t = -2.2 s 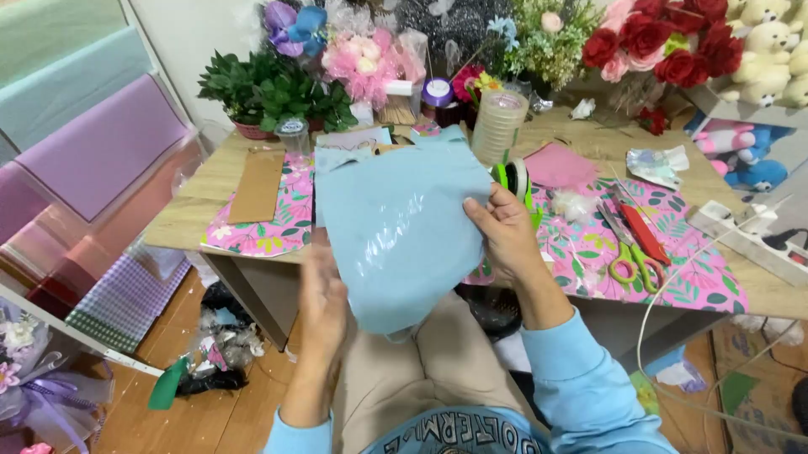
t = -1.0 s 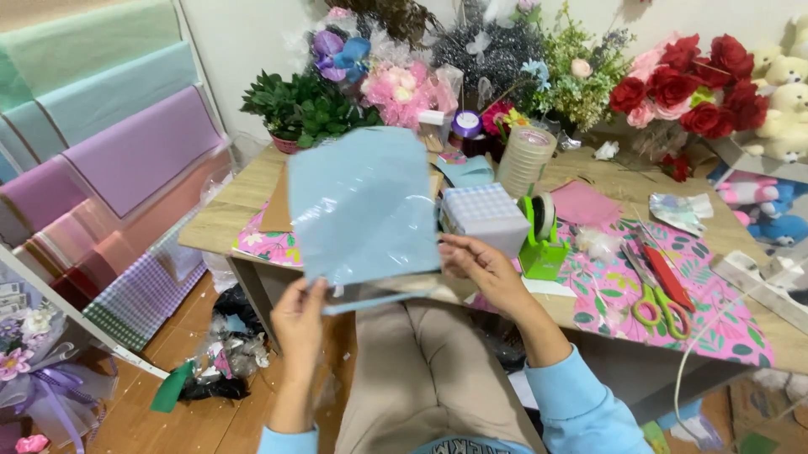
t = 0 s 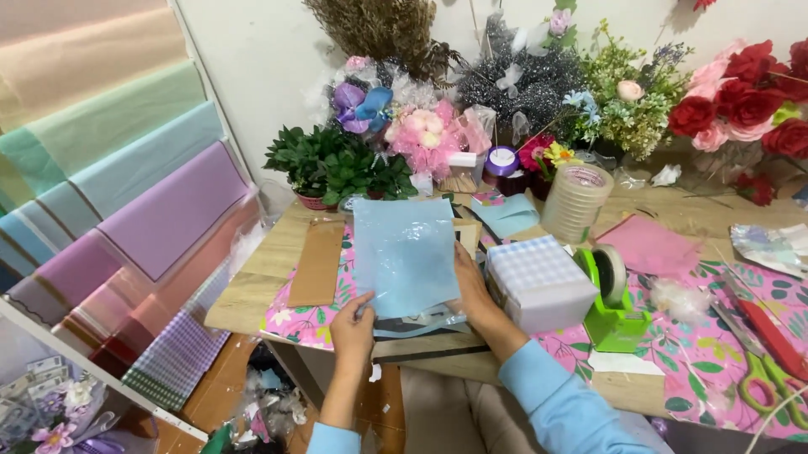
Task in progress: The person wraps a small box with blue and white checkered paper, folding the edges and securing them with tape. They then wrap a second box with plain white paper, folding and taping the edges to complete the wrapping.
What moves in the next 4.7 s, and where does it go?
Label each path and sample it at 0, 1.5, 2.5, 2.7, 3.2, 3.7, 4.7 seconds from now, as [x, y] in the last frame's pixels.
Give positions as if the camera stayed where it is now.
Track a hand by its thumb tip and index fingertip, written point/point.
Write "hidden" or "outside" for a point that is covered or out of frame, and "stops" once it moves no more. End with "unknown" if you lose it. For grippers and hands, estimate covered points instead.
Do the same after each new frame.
light blue wrapping sheet: [405, 259] [409, 279] [420, 282] stops
black smartphone: hidden [421, 253] [416, 272] stops
box wrapped in blue checkered and translucent white paper: [540, 284] [540, 284] [524, 332] [539, 341] [570, 411] [570, 396] [575, 356]
left hand: [369, 310]/[371, 293] [384, 315]/[396, 297] [449, 400]/[444, 376] [529, 420]/[496, 361] outside/[532, 401] outside/[549, 399] [608, 401]/[580, 340]
right hand: [439, 264]/[446, 233] [427, 279]/[433, 251] [537, 388]/[546, 327] [563, 386]/[571, 346] outside/[635, 393] outside/[645, 407] [647, 405]/[644, 396]

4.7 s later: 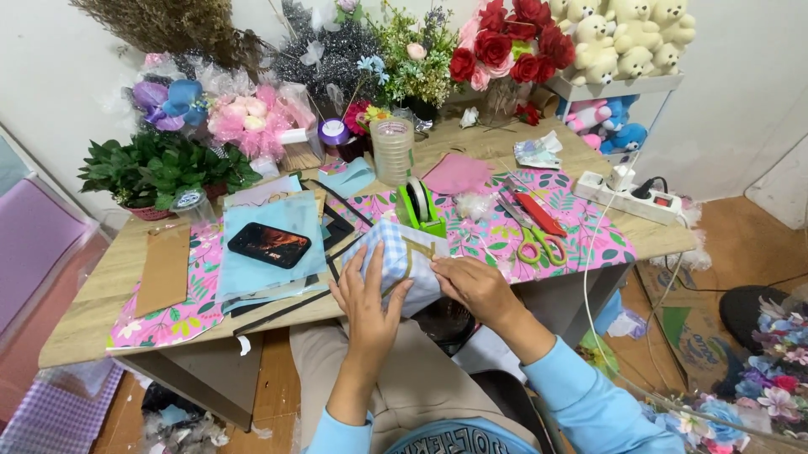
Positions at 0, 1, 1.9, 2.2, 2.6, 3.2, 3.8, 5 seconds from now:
box wrapped in blue checkered and translucent white paper: [399, 265] [386, 273] [370, 279] [370, 277] [371, 279] [378, 285] [388, 290] [385, 284]
left hand: [411, 283]/[382, 245] [426, 305]/[428, 310] [393, 305]/[387, 314] [390, 304]/[385, 313] [392, 306]/[384, 301] [407, 319]/[410, 311] [435, 327]/[439, 325] [419, 319]/[424, 307]
right hand: [434, 275]/[430, 269] [434, 293]/[428, 290] [483, 189]/[484, 182] [474, 209]/[473, 201] [465, 231]/[472, 185] [390, 302]/[396, 272] [430, 299]/[431, 295] [418, 281]/[411, 274]

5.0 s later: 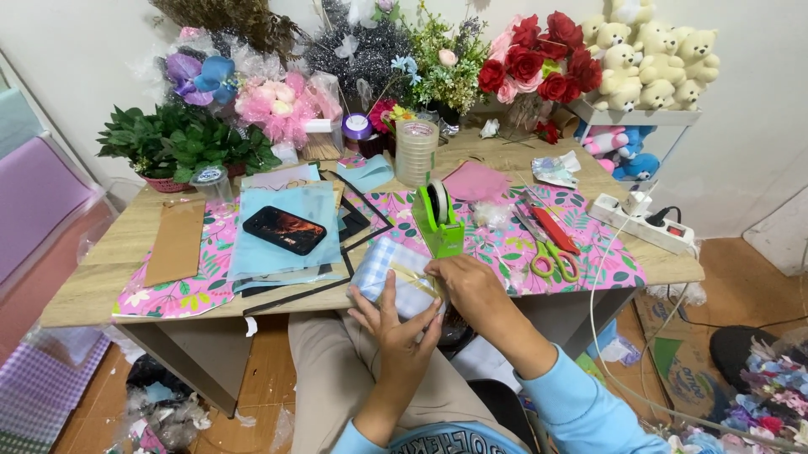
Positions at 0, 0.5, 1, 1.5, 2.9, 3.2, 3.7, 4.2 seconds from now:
box wrapped in blue checkered and translucent white paper: [399, 280] [401, 283] [392, 278] [393, 276] [402, 286] [405, 282] [419, 277] [420, 282]
left hand: [435, 317]/[442, 305] [427, 322]/[435, 315] [415, 312]/[421, 303] [410, 309]/[407, 313] [430, 334]/[435, 336] [435, 335]/[437, 339] [441, 331]/[435, 321] [427, 330]/[438, 326]
right hand: [437, 279]/[432, 272] [435, 271]/[428, 255] [494, 210]/[494, 211] [485, 234]/[487, 200] [427, 302]/[415, 286] [433, 302]/[421, 282] [435, 298]/[435, 292] [441, 294]/[429, 294]

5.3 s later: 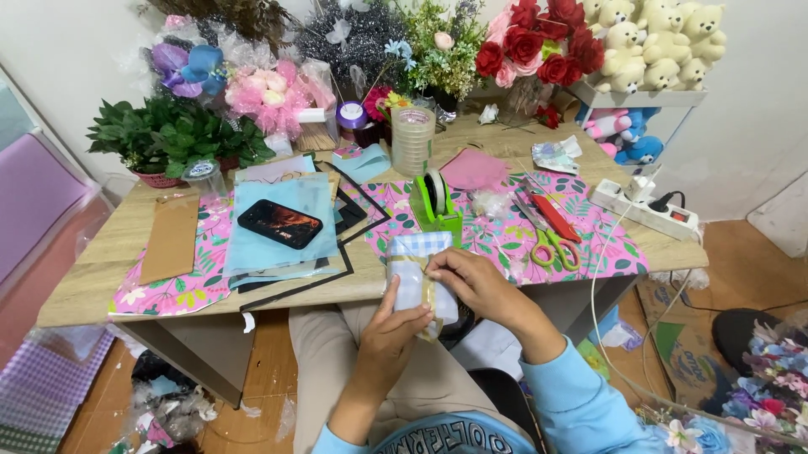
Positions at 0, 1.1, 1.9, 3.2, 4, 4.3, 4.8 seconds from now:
left hand: [420, 325]/[432, 317] [417, 329]/[429, 320] [422, 324]/[431, 316] [428, 321]/[423, 340] [429, 323]/[423, 339] [433, 327]/[432, 333] [438, 348]/[401, 328]
right hand: [435, 273]/[429, 274] [430, 272]/[425, 261] [429, 274]/[427, 274] [500, 180]/[500, 179] [479, 223]/[490, 178] [450, 262]/[446, 249] [437, 324]/[442, 263]

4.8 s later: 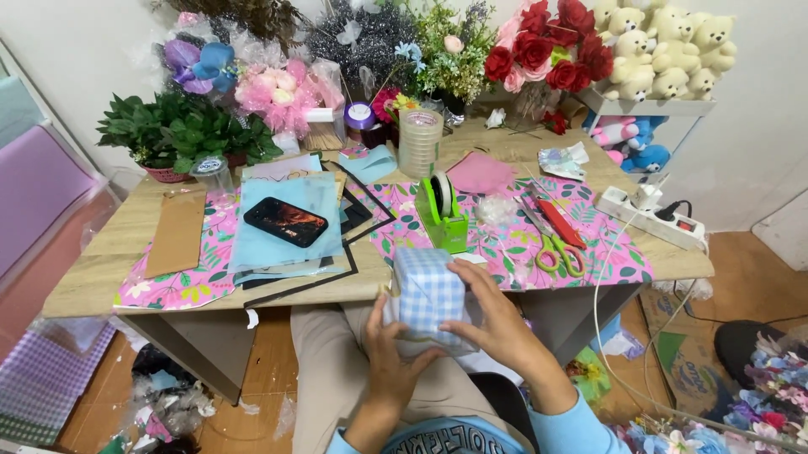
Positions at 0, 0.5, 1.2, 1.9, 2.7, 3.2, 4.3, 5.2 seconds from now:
box wrapped in blue checkered and translucent white paper: [429, 294] [414, 285] [394, 290] [391, 290] [396, 292] stops
left hand: [441, 351]/[405, 331] [414, 337]/[415, 325] [406, 328]/[418, 314] [395, 331]/[407, 315] [407, 334]/[419, 323] [405, 337]/[419, 325] [406, 344]/[406, 319] [396, 336]/[399, 328]
right hand: [441, 328]/[448, 267] [450, 325]/[472, 306] [424, 313]/[430, 275] [421, 311]/[427, 279] [421, 298]/[423, 306] [434, 316]/[421, 292] [464, 303]/[460, 305] [492, 219]/[523, 193]

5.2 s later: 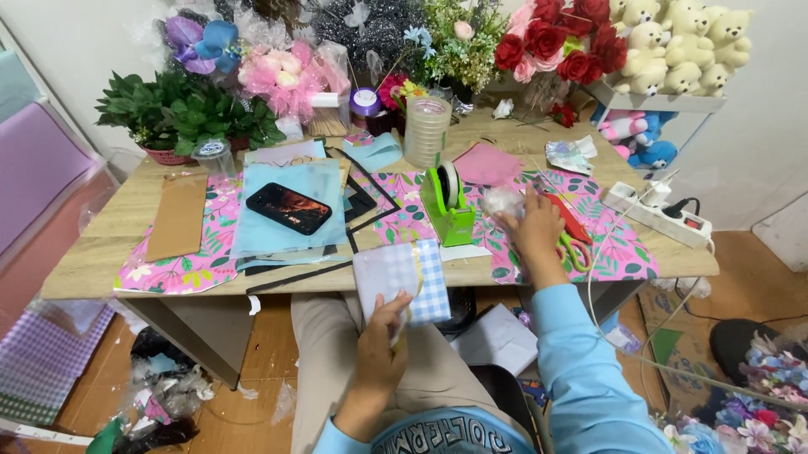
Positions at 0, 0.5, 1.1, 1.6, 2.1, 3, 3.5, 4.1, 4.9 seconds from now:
box wrapped in blue checkered and translucent white paper: [403, 285] [405, 291] [405, 290] [407, 289] [405, 288] [400, 288] [407, 289] [407, 286] [411, 270]
left hand: [399, 325]/[403, 317] [397, 336]/[400, 335] [405, 338]/[411, 332] [402, 334]/[414, 313] [398, 342]/[405, 340] [410, 339]/[412, 338] [405, 337]/[407, 336] [404, 330]/[402, 332] [392, 284]/[375, 276]
right hand: [498, 211]/[530, 184] [424, 268]/[431, 289] [419, 276]/[418, 266] [421, 276]/[424, 273] [418, 251]/[419, 254] [420, 255]/[426, 232] [432, 274]/[436, 254] [500, 199]/[503, 185] [432, 308]/[433, 252]

